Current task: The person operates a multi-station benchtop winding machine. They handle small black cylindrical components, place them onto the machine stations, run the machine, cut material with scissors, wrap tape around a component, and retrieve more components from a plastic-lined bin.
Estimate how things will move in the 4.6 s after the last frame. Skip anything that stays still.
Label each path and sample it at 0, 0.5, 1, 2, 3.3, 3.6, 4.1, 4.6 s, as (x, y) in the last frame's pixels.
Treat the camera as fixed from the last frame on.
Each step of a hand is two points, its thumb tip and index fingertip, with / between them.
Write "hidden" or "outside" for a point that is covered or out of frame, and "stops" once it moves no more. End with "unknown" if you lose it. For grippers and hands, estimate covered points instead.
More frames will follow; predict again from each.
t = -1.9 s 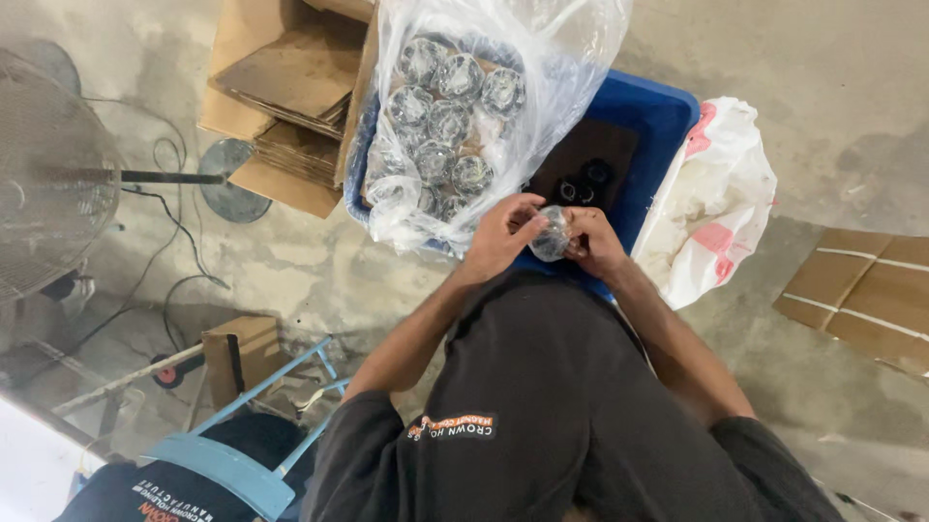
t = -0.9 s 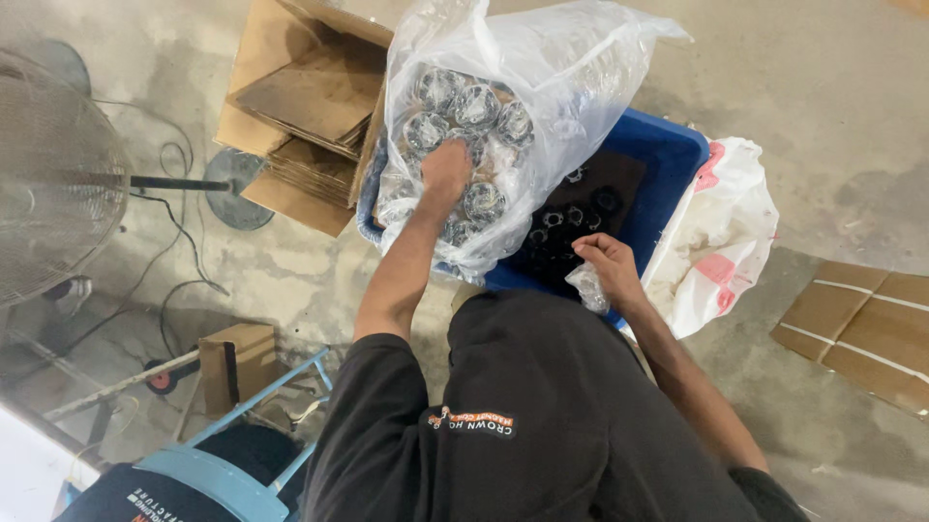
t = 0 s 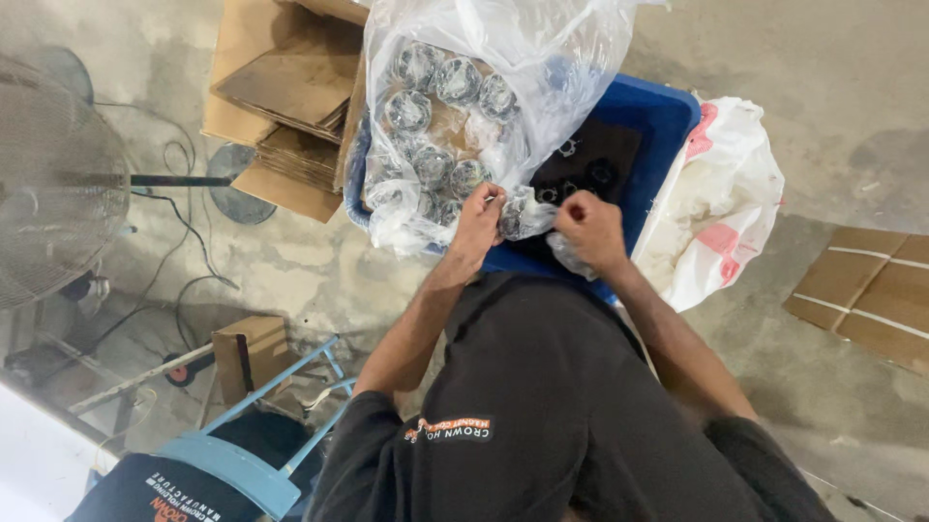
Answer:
black cylindrical component: (509, 216) (540, 258) hidden hidden hidden hidden hidden hidden
black cylindrical component: (408, 112) (408, 112) (413, 111) (513, 208) hidden hidden hidden hidden
crumpled clear plastic wrappers: (569, 254) (550, 245) (580, 248) (553, 254) (612, 271) hidden hidden hidden
left hand: (505, 197)/(506, 200) (548, 234)/(546, 240) (410, 115)/(412, 117) (508, 192)/(509, 195) (565, 271)/(560, 253) (531, 246)/(525, 238) (579, 243)/(566, 209) (575, 239)/(572, 196)
right hand: (561, 212)/(566, 211) (554, 261)/(553, 252) (585, 240)/(590, 241) (530, 209)/(535, 204) (617, 272)/(629, 260) (684, 231)/(720, 206) (631, 222)/(635, 202) (669, 229)/(668, 219)

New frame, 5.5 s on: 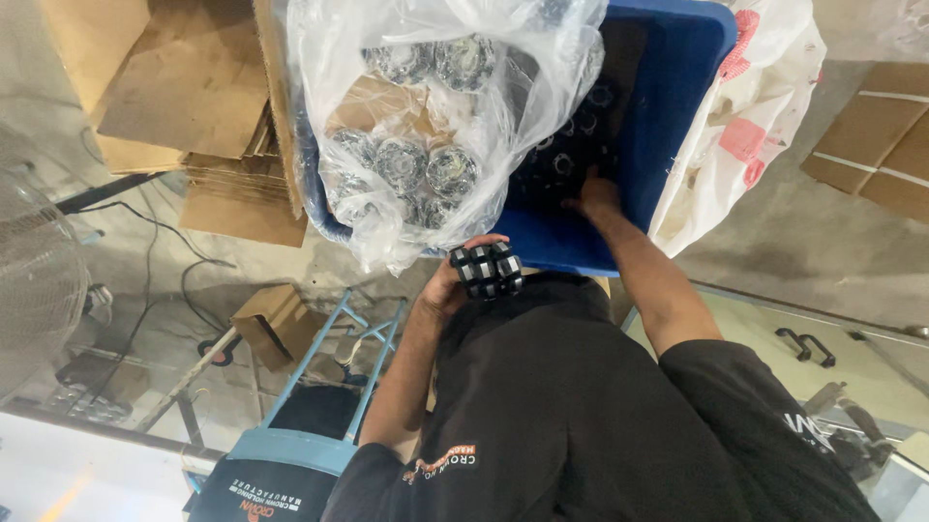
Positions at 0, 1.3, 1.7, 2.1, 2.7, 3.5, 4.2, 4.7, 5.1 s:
stack of black components: (488, 270) (444, 269) (468, 254) (582, 264) (660, 403) (677, 468) stops
stack of black components: hidden hidden (559, 191) (619, 274) (617, 471) (647, 478) (655, 485) (655, 485) hidden
left hand: (471, 270)/(502, 237) (420, 260)/(464, 234) (439, 239)/(491, 212) (570, 234)/(605, 238) (664, 398)/(663, 387) (635, 464)/(665, 484) (673, 513)/(658, 510) outside (637, 460)/(655, 475)
right hand: (552, 204)/(591, 150) (533, 198)/(546, 190) (542, 175)/(553, 181) (627, 275)/(614, 263) (622, 468)/(620, 453) (634, 474)/(636, 465) (636, 519)/(637, 515) outside/(636, 519) (628, 483)/(628, 471)

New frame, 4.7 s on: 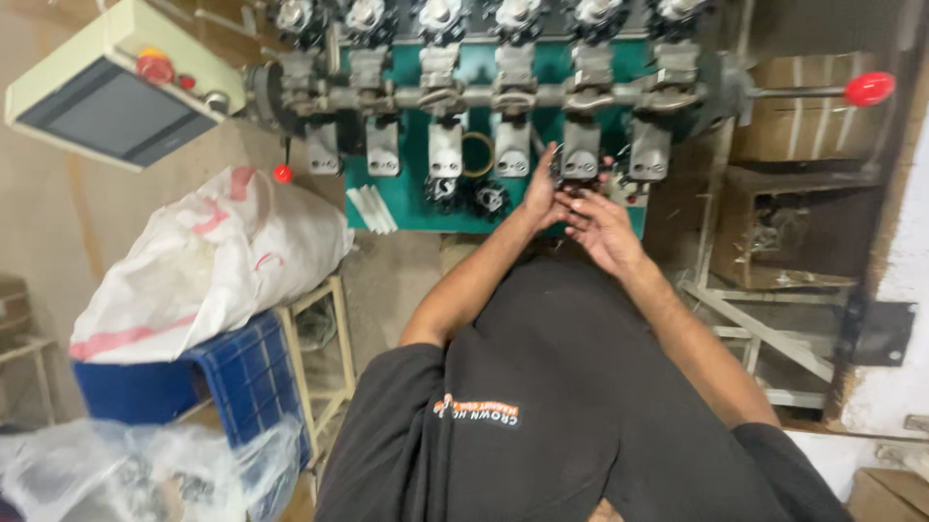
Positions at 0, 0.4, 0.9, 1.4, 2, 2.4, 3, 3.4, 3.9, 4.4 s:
left hand: (568, 153)/(604, 156) (491, 212)/(512, 179) (480, 151)/(508, 150) (508, 140)/(550, 149) (440, 156)/(462, 161) (430, 139)/(475, 138) (457, 162)/(450, 146) (504, 222)/(517, 181) (401, 193)/(399, 175) (397, 139)/(436, 149)
right hand: (582, 208)/(572, 195) (534, 210)/(531, 206) (516, 193)/(513, 195) (524, 194)/(519, 189) (470, 197)/(464, 200) (460, 182)/(461, 179) (513, 245)/(506, 240) (519, 209)/(520, 199) (435, 208)/(434, 215) (415, 193)/(413, 192)

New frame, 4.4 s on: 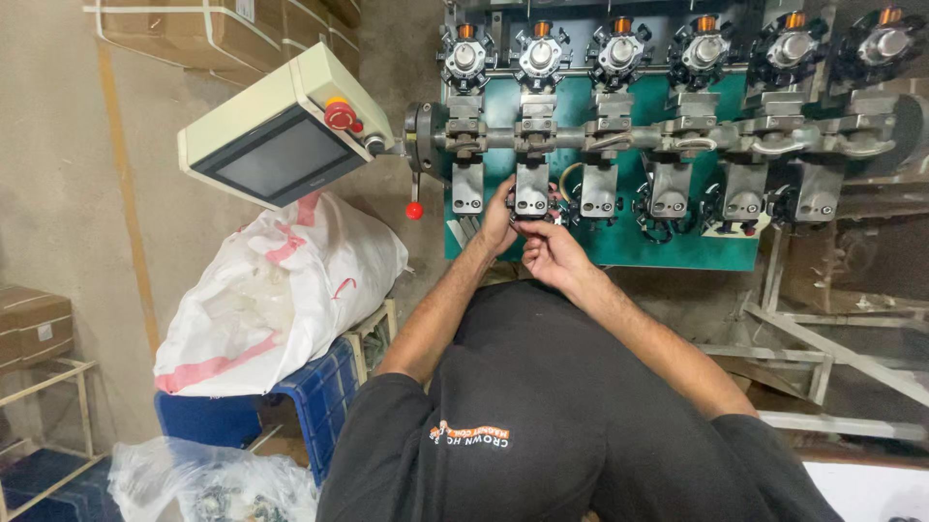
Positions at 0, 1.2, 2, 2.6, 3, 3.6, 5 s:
six-station rotating fixture with long lever: (646, 139) (646, 139) (646, 139) (645, 126) (627, 136) (638, 134) (640, 140)
short lever with red knob: (414, 210) (414, 210) (414, 210) (416, 181) (407, 189) (416, 198) (418, 217)
left hand: (515, 171)/(553, 181) (544, 208)/(543, 204) (463, 164)/(501, 168) (395, 161)/(404, 154) (384, 167)/(385, 174) (375, 184)/(381, 174) (576, 221)/(575, 200)
right hand: (526, 223)/(522, 222) (547, 242)/(544, 246) (473, 210)/(468, 212) outside outside (907, 186)/outside (669, 187)/(652, 186)

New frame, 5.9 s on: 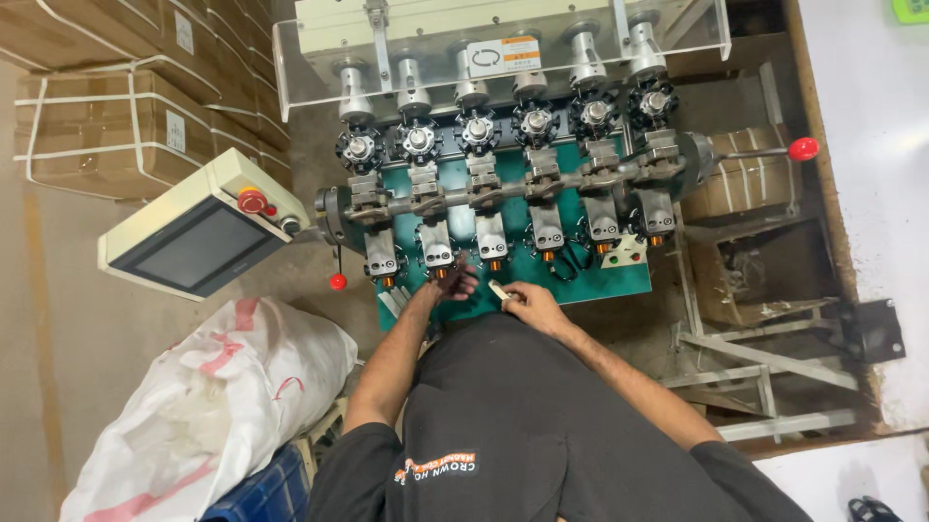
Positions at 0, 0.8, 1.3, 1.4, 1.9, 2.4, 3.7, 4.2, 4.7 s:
masking tape roll: (501, 293) (468, 340) (466, 351) (466, 350) (474, 347) (465, 354) (455, 355) (457, 328) (454, 361)
left hand: (477, 246)/(484, 256) (467, 329)/(470, 334) (461, 284)/(450, 272) (462, 288)/(455, 277) (449, 266)/(437, 261) (455, 286)/(446, 279) (442, 286)/(425, 266) (462, 327)/(455, 328) (439, 291)/(423, 281)
right hand: (501, 302)/(499, 290) (470, 346)/(471, 331) (463, 316)/(462, 320) (464, 317)/(461, 318) (472, 332)/(465, 331) (456, 323)/(456, 325) (453, 320)/(450, 326) (453, 325)/(452, 313) (455, 320)/(450, 321)

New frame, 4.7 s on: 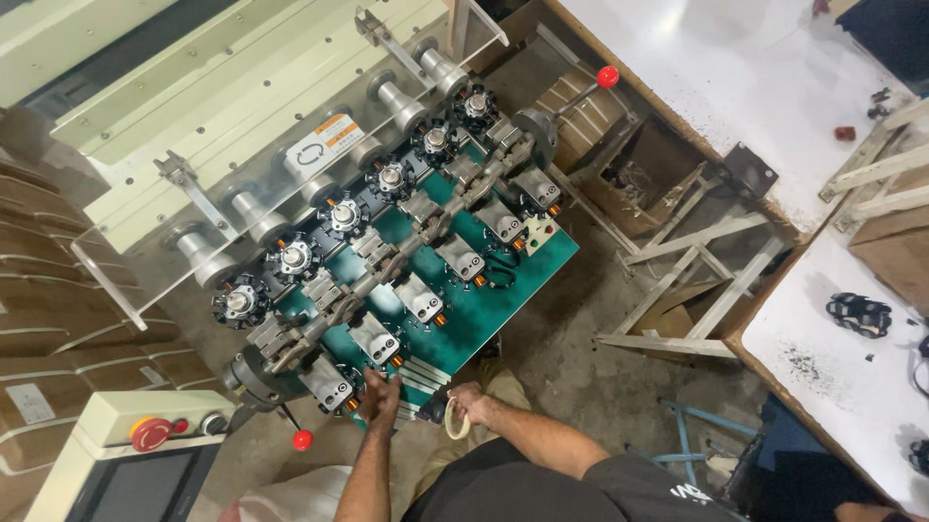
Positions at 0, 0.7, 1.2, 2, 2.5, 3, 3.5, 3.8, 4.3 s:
masking tape roll: (456, 419) (453, 421) (456, 422) (453, 426) (443, 429) (460, 424) (451, 338) (421, 312) (421, 312)
black-handled scissors: (495, 267) (495, 267) (495, 267) (495, 267) (495, 267) (495, 267) (495, 267) (490, 275) (490, 344)
left hand: (401, 368)/(380, 368) (415, 386)/(406, 387) (421, 385)/(406, 387) (406, 391)/(389, 391) (382, 382)/(382, 377) (372, 387)/(363, 383) (330, 515)/outside (325, 516)/(337, 510) (404, 407)/(414, 393)
right hand: (432, 383)/(428, 387) (427, 406)/(427, 403) (431, 400)/(426, 403) (425, 400)/(419, 404) (417, 411)/(419, 412) (433, 399)/(431, 403) (442, 360)/(434, 333) (480, 277)/(488, 259) (477, 350)/(488, 358)

